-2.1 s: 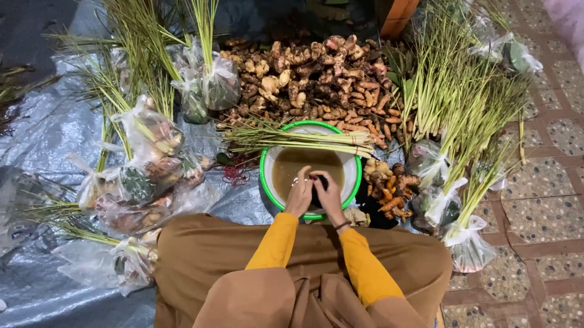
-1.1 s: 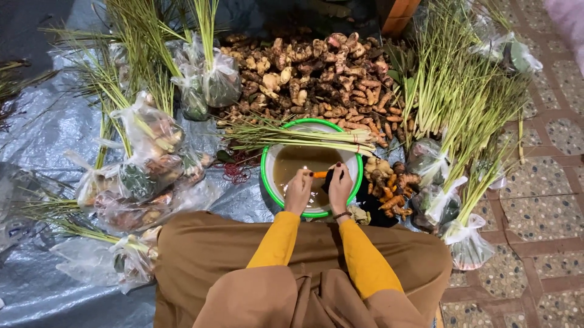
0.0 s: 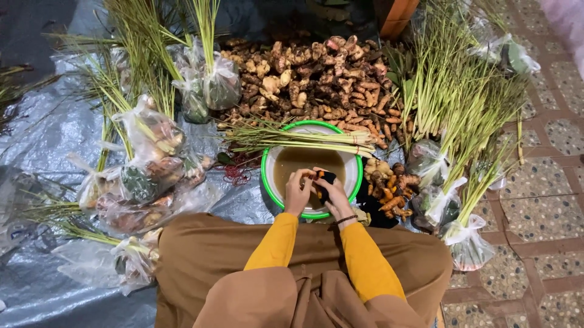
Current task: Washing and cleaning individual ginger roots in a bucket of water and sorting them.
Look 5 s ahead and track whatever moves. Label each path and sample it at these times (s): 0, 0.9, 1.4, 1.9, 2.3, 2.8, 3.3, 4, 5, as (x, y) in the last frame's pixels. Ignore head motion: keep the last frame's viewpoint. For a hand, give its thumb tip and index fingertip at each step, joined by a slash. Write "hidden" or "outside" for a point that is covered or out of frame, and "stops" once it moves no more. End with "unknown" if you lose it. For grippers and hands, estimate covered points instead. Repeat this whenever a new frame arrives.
black scrubbing pad: (327, 181) (340, 178) (332, 184) (329, 181) (334, 180) (331, 185) (348, 178) (332, 185) (329, 186)
long orange turmeric root: (320, 175) (324, 184) (326, 189) (326, 180) (326, 172) (324, 180) (327, 179) (330, 179) (338, 174)
left hand: (310, 177)/(312, 173) (302, 172)/(309, 177) (305, 173)/(310, 177) (326, 187)/(323, 183) (316, 179)/(320, 179) (309, 176)/(313, 186) (305, 173)/(310, 175) (323, 190)/(321, 180) (314, 176)/(316, 176)
right hand: (314, 180)/(318, 175) (327, 170)/(329, 179) (334, 163)/(328, 170) (336, 163)/(328, 164) (347, 166)/(334, 164) (334, 167)/(331, 164) (345, 163)/(337, 176) (345, 163)/(333, 168) (328, 168)/(327, 165)

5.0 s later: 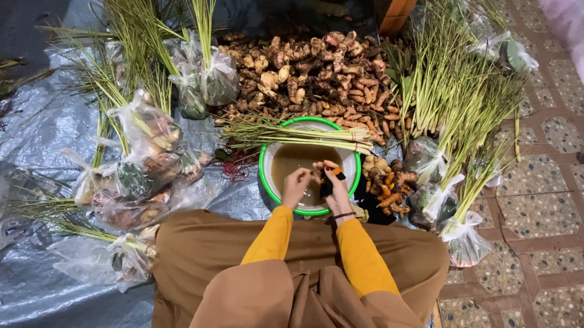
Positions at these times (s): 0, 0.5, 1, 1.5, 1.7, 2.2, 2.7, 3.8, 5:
black scrubbing pad: (328, 184) (344, 176) (344, 175) (385, 175) (422, 194) stops
long orange turmeric root: (336, 171) (341, 169) (340, 170) (376, 170) hidden hidden hidden hidden hidden
left hand: (312, 174)/(314, 173) (302, 168)/(312, 176) (302, 167)/(312, 176) (305, 171)/(312, 175) (301, 173)/(301, 170) (306, 183)/(292, 171) (307, 193)/(312, 193) (305, 180)/(308, 182) (307, 199)/(305, 192)
right hand: (326, 166)/(325, 162) (338, 159)/(333, 176) (332, 160)/(334, 176) (369, 174)/(375, 170) (410, 186)/(415, 189) (411, 192)/(412, 193) (410, 188)/(408, 185) stops

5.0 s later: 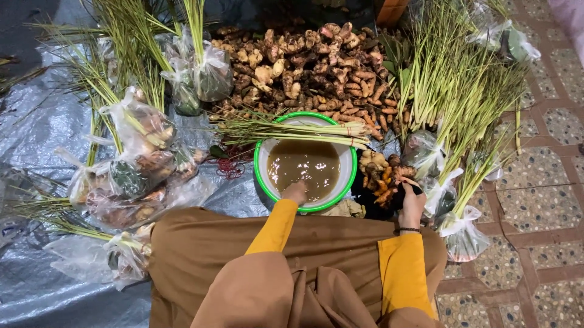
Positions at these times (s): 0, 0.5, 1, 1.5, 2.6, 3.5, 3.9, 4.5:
left hand: (304, 196)/(302, 189) (307, 175)/(304, 181) (299, 184)/(299, 179) (300, 171)/(303, 184) (305, 188)/(309, 185) (294, 177)/(297, 162) (291, 165)/(300, 172) (293, 166)/(297, 169)

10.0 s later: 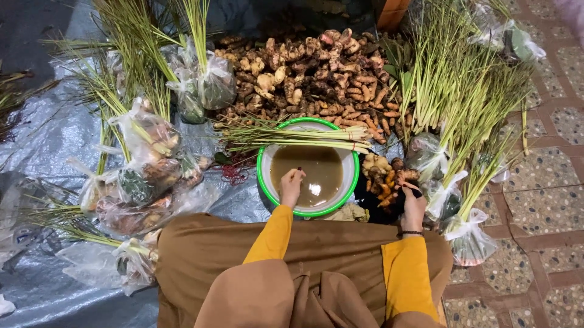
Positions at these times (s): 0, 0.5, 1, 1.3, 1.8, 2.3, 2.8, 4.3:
black scrubbing pad: (416, 193) (415, 193) (415, 192) (414, 193) (416, 192) (415, 192) (339, 180) (324, 184)
left hand: (301, 169)/(306, 176) (299, 174)/(306, 172) (297, 167)/(304, 180) (297, 177)/(300, 169) (295, 169)/(302, 180) (310, 191)/(311, 188) (309, 192)/(310, 192) (309, 182)/(311, 184)
right hand: (405, 185)/(402, 183) (404, 185)/(401, 182) (404, 186)/(401, 183) (404, 185)/(401, 183) (404, 185)/(400, 182) (404, 185)/(400, 182) (331, 174)/(326, 172) (320, 182)/(318, 181)

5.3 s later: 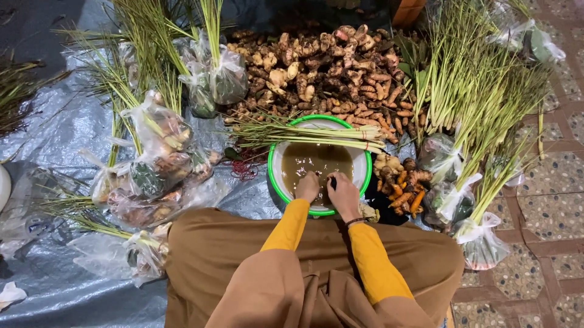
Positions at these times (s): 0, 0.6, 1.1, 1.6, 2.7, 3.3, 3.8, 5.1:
knobby brown ginger root: hidden hidden (317, 177) (314, 175) (306, 167) (312, 179) hidden (308, 170)
left hand: (316, 177)/(315, 181) (319, 181)/(321, 179) (319, 181)/(321, 177) (304, 165)/(314, 166) (305, 165)/(311, 164) (314, 178)/(314, 180) (310, 182)/(311, 176) (301, 160)/(310, 164)

